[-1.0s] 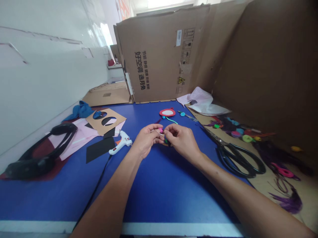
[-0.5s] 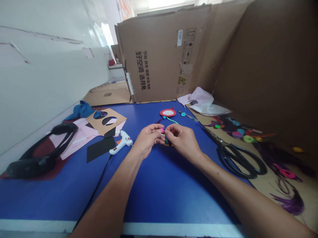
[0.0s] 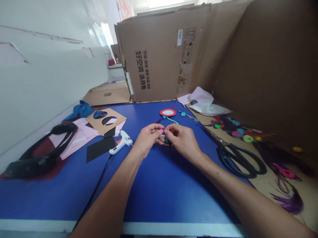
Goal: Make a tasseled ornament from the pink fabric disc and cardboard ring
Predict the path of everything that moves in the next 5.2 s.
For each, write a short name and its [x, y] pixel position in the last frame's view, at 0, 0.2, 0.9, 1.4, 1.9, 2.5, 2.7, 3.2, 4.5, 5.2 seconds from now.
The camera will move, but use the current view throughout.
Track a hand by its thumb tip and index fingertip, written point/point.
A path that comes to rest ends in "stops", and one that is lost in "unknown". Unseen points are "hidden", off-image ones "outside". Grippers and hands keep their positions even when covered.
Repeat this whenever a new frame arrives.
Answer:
purple tassel with pink bead: [162, 132] [162, 134] [161, 134] [162, 133] [162, 139] [158, 138] [159, 138] [174, 126] [173, 124] [167, 133]
left hand: [163, 131]/[164, 129] [163, 132]/[164, 130] [162, 129]/[161, 131] [162, 127]/[161, 128] [162, 126]/[159, 127] [164, 127]/[163, 128] [163, 127]/[164, 127] [144, 120]/[144, 120] [138, 119]/[137, 118] [158, 120]/[162, 121]
right hand: [166, 131]/[164, 135] [166, 131]/[164, 135] [163, 133]/[161, 134] [165, 126]/[164, 128] [163, 129]/[161, 134] [159, 133]/[162, 136] [159, 133]/[162, 137] [178, 117]/[180, 123] [177, 117]/[180, 121] [168, 125]/[170, 130]

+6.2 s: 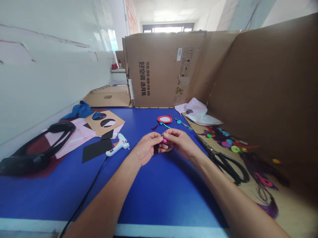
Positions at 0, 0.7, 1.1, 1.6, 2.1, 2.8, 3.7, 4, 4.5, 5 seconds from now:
purple tassel with pink bead: [164, 141] [161, 143] [161, 144] [168, 150] [170, 152] [165, 151] [168, 148] [169, 148] [169, 147] [172, 147]
left hand: [166, 138]/[162, 139] [165, 141]/[163, 142] [163, 141]/[162, 141] [171, 147]/[170, 144] [173, 146]/[173, 146] [169, 144]/[168, 146] [169, 141]/[170, 144] [171, 144]/[169, 144] [169, 145]/[170, 144] [171, 142]/[172, 144]
right hand: [164, 134]/[165, 137] [162, 136]/[163, 139] [164, 133]/[166, 135] [166, 142]/[170, 145] [170, 139]/[173, 144] [172, 134]/[173, 139] [170, 136]/[173, 140] [171, 134]/[174, 138] [172, 134]/[173, 134] [172, 133]/[173, 133]

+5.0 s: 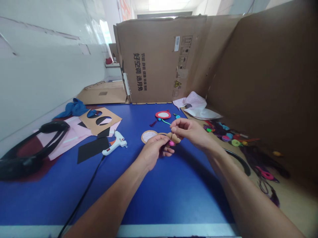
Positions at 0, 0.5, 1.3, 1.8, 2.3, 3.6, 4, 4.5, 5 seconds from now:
purple tassel with pink bead: [170, 143] [174, 140] [174, 139] [174, 139] [170, 142] [169, 149] [170, 152] [166, 151] [146, 139]
left hand: [169, 138]/[170, 140] [173, 147]/[174, 146] [167, 147]/[167, 147] [164, 140]/[165, 139] [177, 146]/[174, 141] [173, 142]/[173, 144] [174, 147]/[175, 146] [171, 142]/[172, 145] [153, 130]/[151, 132]
right hand: [170, 129]/[172, 129] [175, 128]/[176, 128] [177, 127]/[178, 126] [175, 128]/[176, 127] [170, 131]/[172, 131] [170, 133]/[172, 133] [169, 136]/[171, 136] [169, 135]/[171, 136] [174, 132]/[173, 133]

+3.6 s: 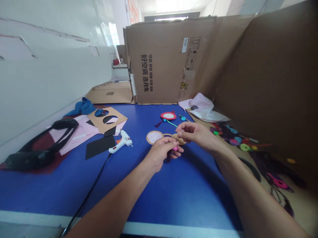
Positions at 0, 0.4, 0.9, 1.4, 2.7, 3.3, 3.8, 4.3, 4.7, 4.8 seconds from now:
purple tassel with pink bead: [174, 149] [175, 153] [171, 152] [152, 139] [143, 141] [143, 141] [143, 141] [144, 138] [151, 143] [153, 146]
pink fabric disc with cardboard rim: [155, 138] [155, 138] [155, 138] [155, 138] [155, 138] [155, 138] [157, 140] [161, 144] [167, 147] [170, 147]
small brown cardboard disc: [179, 140] [179, 140] [179, 140] [178, 139] [175, 132] hidden hidden [173, 131] stops
left hand: [178, 142]/[178, 145] [179, 147]/[180, 147] [176, 143]/[177, 146] [159, 130]/[157, 132] [148, 133]/[148, 133] [148, 134]/[148, 134] [149, 133]/[148, 134] [149, 131]/[149, 132] [158, 137]/[159, 137] [160, 139]/[160, 140]
right hand: [176, 134]/[177, 134] [175, 137]/[176, 137] [174, 135]/[176, 137] [179, 133]/[178, 134] [179, 139]/[176, 139] [165, 137]/[165, 138] unknown

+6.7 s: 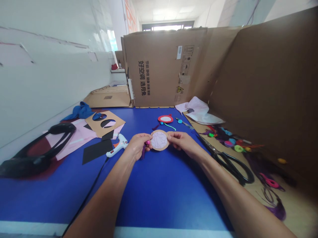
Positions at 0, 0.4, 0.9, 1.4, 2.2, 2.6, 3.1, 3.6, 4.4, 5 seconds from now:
purple tassel with pink bead: [147, 144] [146, 144] [148, 144] [154, 148] [157, 149] [151, 146] [149, 145] [151, 144] [152, 145] [160, 146]
pink fabric disc with cardboard rim: [159, 141] [160, 139] [163, 133] [166, 128] [165, 128] [169, 126] [175, 121] [166, 127] [162, 136] [165, 138]
left hand: [154, 137]/[152, 138] [153, 136]/[152, 138] [152, 136]/[153, 137] [159, 141]/[159, 141] [161, 142]/[162, 143] [155, 139]/[157, 139] [155, 138]/[156, 139] [157, 135]/[157, 136] [158, 136]/[158, 138] [162, 139]/[164, 142]
right hand: [165, 137]/[168, 142] [167, 136]/[170, 140] [170, 132]/[173, 136] [173, 129]/[175, 131] [173, 128]/[174, 131] [175, 127]/[178, 129] [180, 123]/[183, 126] [173, 128]/[175, 130] [171, 130]/[171, 132] [166, 135]/[166, 136]

